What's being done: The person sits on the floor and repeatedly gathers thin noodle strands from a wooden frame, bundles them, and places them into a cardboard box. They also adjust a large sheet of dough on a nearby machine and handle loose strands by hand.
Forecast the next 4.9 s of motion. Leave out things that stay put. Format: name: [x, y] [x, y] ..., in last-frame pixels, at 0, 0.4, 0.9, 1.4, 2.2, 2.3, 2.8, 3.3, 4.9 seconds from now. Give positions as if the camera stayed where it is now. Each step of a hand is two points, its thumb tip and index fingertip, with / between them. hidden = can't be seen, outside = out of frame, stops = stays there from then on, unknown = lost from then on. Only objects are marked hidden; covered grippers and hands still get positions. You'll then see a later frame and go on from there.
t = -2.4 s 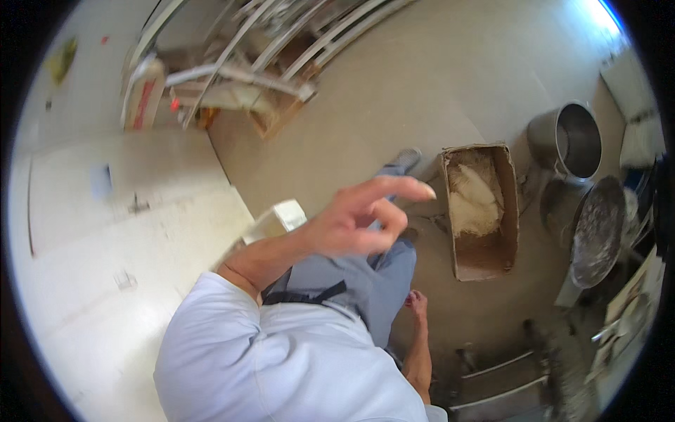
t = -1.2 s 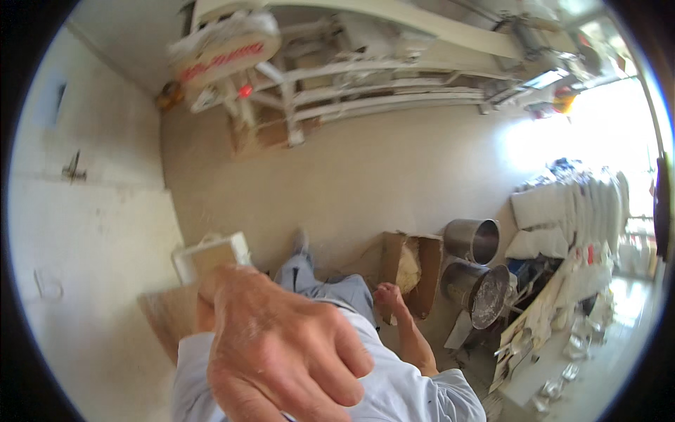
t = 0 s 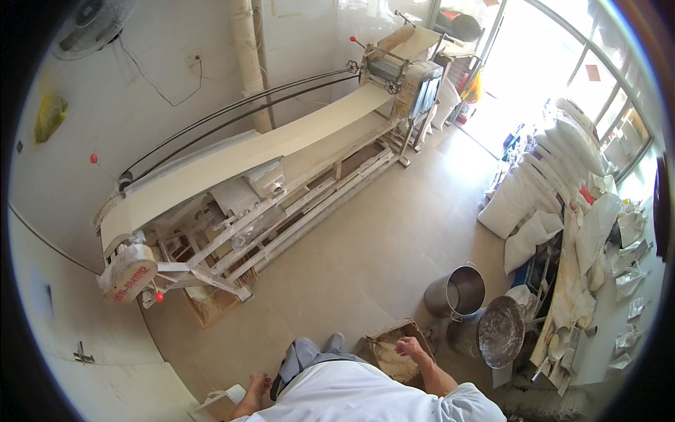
left hand: [270, 373]/[270, 377] [278, 309]/[280, 311] [346, 100]/[349, 106] [393, 30]/[391, 34] [407, 28]/[405, 30] [406, 28]/[404, 30] [406, 28]/[404, 30] [405, 29]/[403, 30] [374, 208]/[371, 214]
right hand: [397, 342]/[395, 345] [401, 301]/[399, 304] [418, 282]/[415, 285] [452, 206]/[449, 210] [451, 181]/[449, 184] [453, 176]/[450, 179] [453, 173]/[450, 176] [454, 170]/[451, 173] [465, 166]/[464, 170]

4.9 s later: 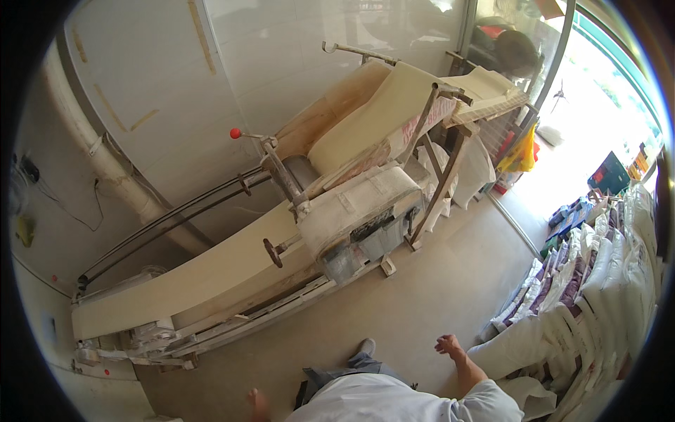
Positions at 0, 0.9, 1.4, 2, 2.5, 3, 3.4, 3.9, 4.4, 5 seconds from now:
left hand: [253, 387]/[254, 388] outside outside outside outside outside outside outside outside outside
right hand: [438, 340]/[435, 343] [391, 384]/[392, 387] [324, 347]/[328, 351] [323, 376]/[328, 379] [288, 404]/[292, 406] [213, 382]/[218, 384] [158, 383]/[162, 385] outside outside outside

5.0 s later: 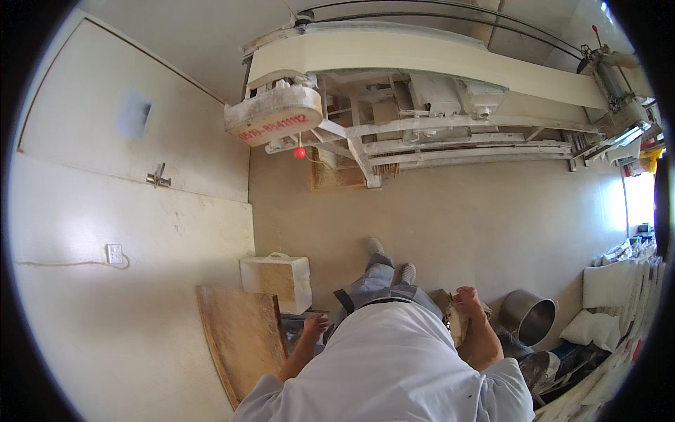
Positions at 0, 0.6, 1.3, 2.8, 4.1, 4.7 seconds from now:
left hand: [320, 312]/[324, 312] [315, 241]/[319, 242] [347, 242]/[349, 247] [330, 224]/[328, 226] [305, 243]/[305, 245] [312, 255]/[315, 257]
right hand: [456, 291]/[455, 294] [456, 267]/[452, 270] [477, 216]/[473, 221] [436, 304]/[439, 307] [403, 357]/[402, 355] [408, 334]/[404, 334]

